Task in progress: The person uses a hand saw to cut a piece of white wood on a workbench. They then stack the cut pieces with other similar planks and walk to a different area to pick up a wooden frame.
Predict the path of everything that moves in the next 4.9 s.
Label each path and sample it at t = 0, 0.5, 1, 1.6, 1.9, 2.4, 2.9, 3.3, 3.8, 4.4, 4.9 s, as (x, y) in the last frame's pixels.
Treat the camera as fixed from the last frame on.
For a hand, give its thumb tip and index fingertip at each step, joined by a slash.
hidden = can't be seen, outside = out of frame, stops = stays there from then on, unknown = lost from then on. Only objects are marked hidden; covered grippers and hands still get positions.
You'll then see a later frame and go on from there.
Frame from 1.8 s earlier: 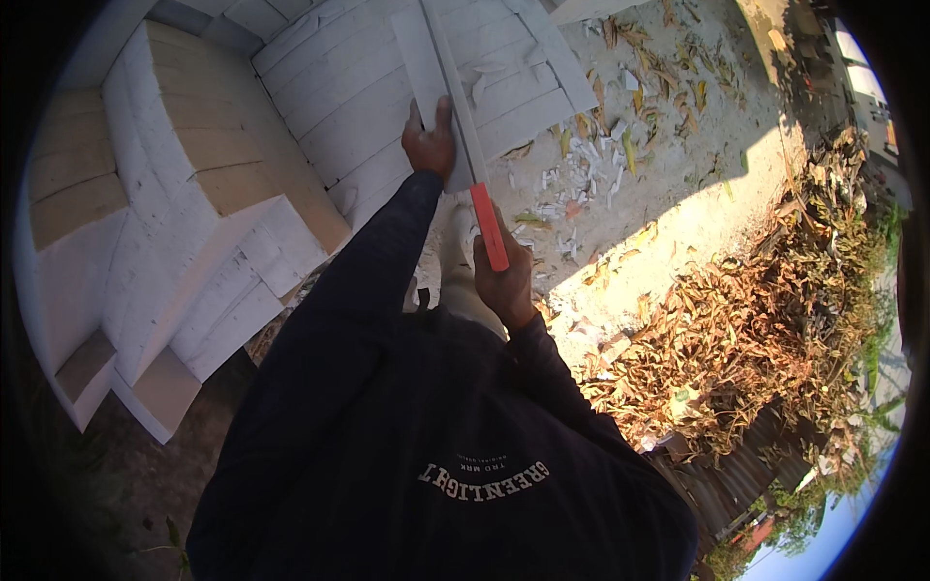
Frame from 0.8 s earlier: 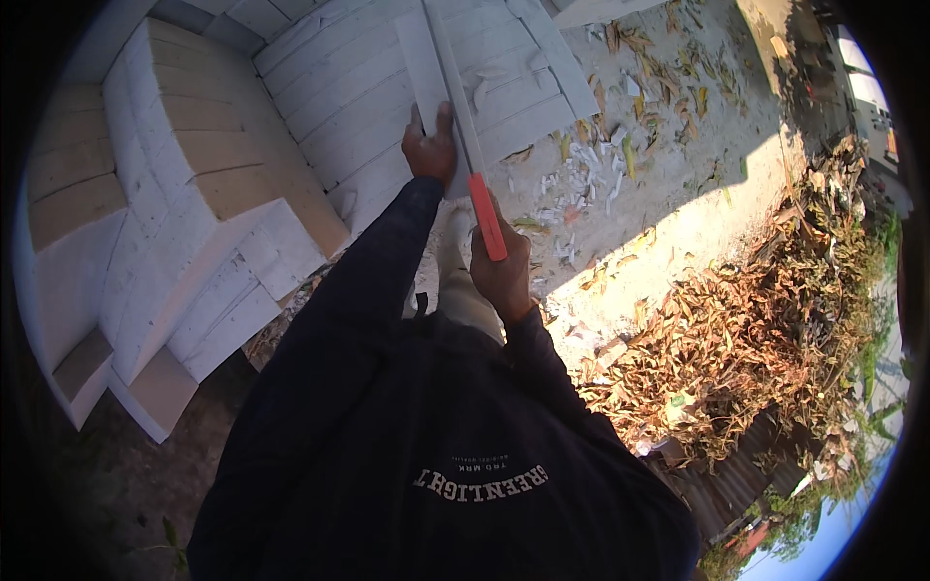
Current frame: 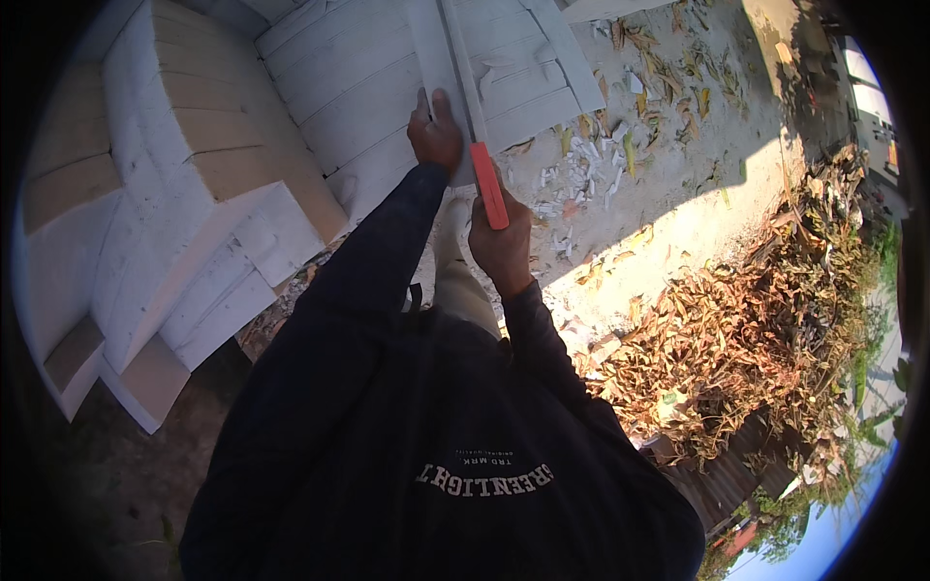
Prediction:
hand saw with red handle: (466, 93) (469, 117) (471, 129) (469, 119) (467, 93) (463, 108) (465, 103) (464, 104) (467, 123) (461, 76) (465, 85)
right hand: (482, 201)/(487, 169) (487, 228)/(497, 187) (493, 242)/(500, 202) (489, 224)/(492, 205) (484, 209)/(491, 174) (476, 217)/(487, 166) (482, 220)/(493, 177) (484, 224)/(494, 184) (485, 228)/(494, 187) (479, 186)/(486, 146) (489, 190)/(489, 154)

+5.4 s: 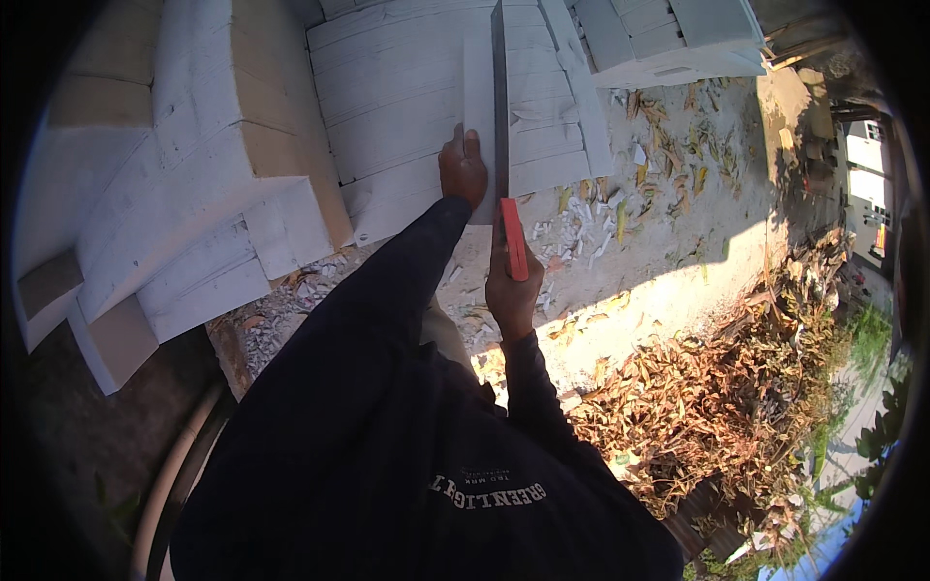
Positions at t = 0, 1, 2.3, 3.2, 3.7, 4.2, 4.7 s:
hand saw with red handle: (501, 142) (497, 205) (500, 186) (505, 167) (509, 132) (511, 154) (503, 173)
left hand: (472, 133)/(463, 126) (469, 131)/(467, 133) (474, 128)/(472, 129) (481, 131)/(470, 124) (483, 127)/(474, 123) (482, 117)/(476, 117) (477, 116)/(473, 119)
right hand: (501, 250)/(509, 217) (492, 306)/(504, 278) (495, 289)/(506, 258) (499, 256)/(501, 241) (505, 248)/(506, 229) (506, 259)/(504, 239) (499, 279)/(497, 268)

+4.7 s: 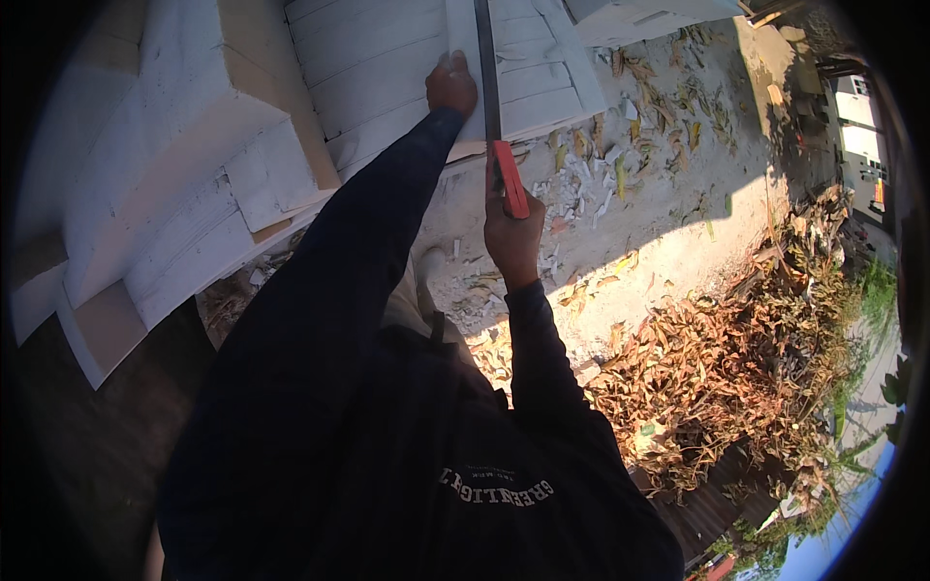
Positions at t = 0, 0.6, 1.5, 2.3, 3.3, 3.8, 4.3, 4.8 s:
hand saw with red handle: (490, 90) (492, 115) (491, 99) (490, 145) (488, 150) (494, 184) (519, 203) (483, 161)
right hand: (499, 202)/(496, 192) (500, 216)/(496, 206) (495, 213)/(496, 210) (494, 261)/(499, 234) (491, 271)/(494, 256) (497, 298)/(495, 299) (513, 344)/(516, 335) (483, 285)/(491, 265)

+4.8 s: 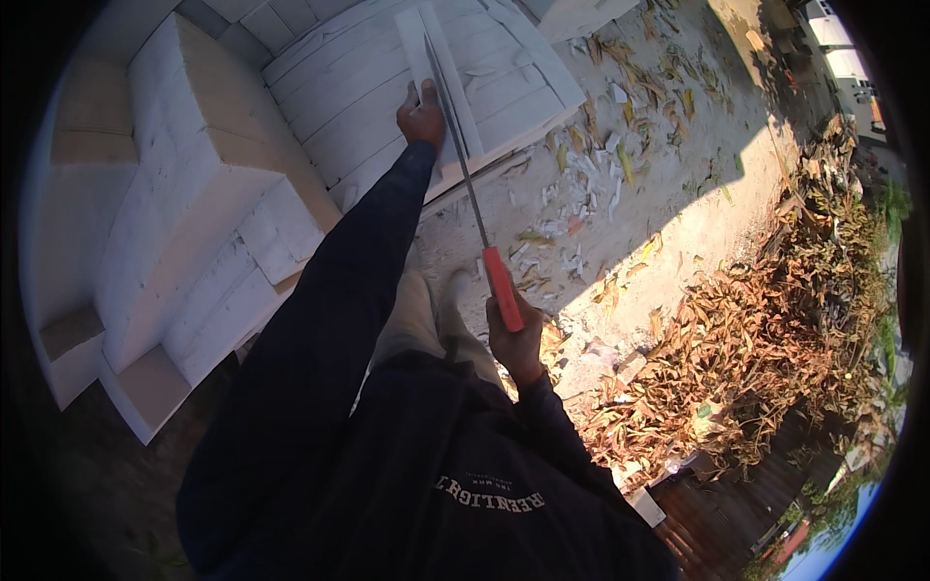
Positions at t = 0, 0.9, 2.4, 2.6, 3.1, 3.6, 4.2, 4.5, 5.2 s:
hand saw with red handle: (468, 179) (465, 178) (462, 158) (457, 148) (460, 163) (464, 159) (453, 116) (448, 104) (453, 131)
right hand: (493, 296)/(497, 276) (494, 299)/(501, 260) (487, 266)/(489, 247) (487, 267)/(490, 231) (490, 278)/(492, 249) (485, 256)/(486, 257) (476, 220)/(478, 200) (478, 213)/(477, 207) (483, 219)/(482, 202)

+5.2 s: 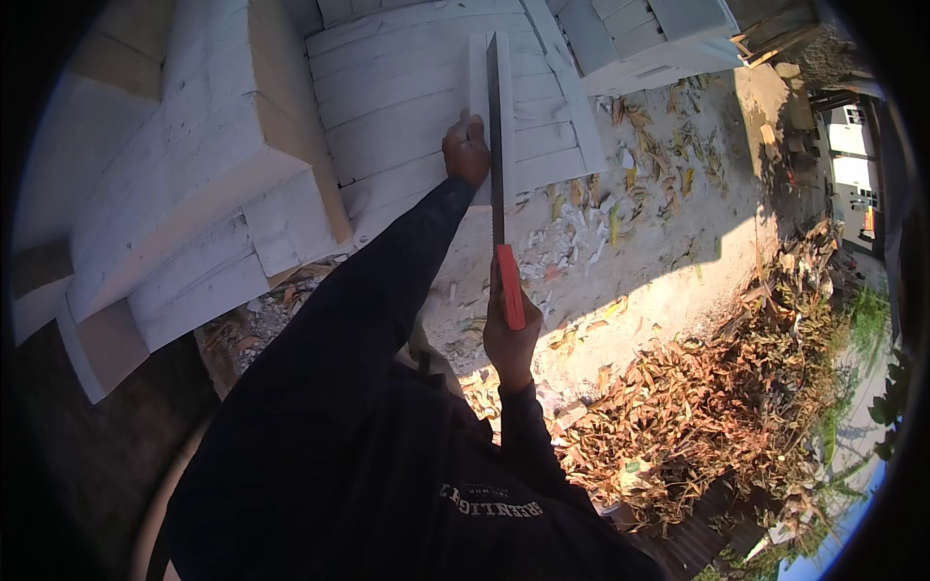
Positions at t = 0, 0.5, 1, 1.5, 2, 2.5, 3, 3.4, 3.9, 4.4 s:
hand saw with red handle: (497, 179) (499, 142) (495, 173) (496, 169) (499, 154) (498, 138) (496, 173) (497, 165) (491, 202) (507, 149)
long white block: (482, 115) (485, 115) (477, 112) (477, 112) (480, 113) (485, 113) (485, 115) (483, 114) (473, 115) (458, 119)
left hand: (477, 118)/(467, 113) (481, 117)/(473, 114) (475, 116)/(468, 114) (476, 114)/(470, 116) (474, 117)/(467, 115) (479, 117)/(471, 113) (478, 115)/(472, 112) (479, 117)/(470, 111) (472, 117)/(462, 111) (452, 101)/(448, 97)
right hand: (500, 272)/(503, 255) (503, 246)/(507, 228) (491, 283)/(501, 250) (485, 283)/(504, 245) (494, 271)/(501, 239) (499, 243)/(496, 250) (497, 271)/(501, 249) (501, 271)/(506, 237) (489, 305)/(499, 271) (471, 247)/(492, 206)

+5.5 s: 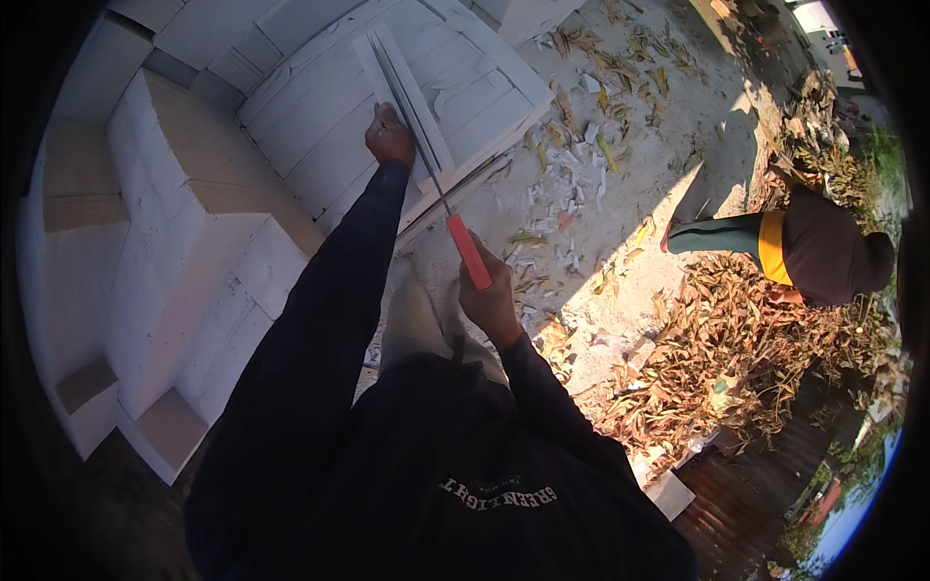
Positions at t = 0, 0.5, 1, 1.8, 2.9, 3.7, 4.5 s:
hand saw with red handle: (426, 161) (430, 157) (433, 157) (425, 131) (423, 147) (427, 166) (425, 144)
right hand: (465, 263)/(467, 228) (473, 262)/(474, 231) (470, 260)/(472, 229) (468, 242)/(463, 212) (468, 243)/(465, 216) (465, 267)/(469, 238) (475, 250)/(481, 255)

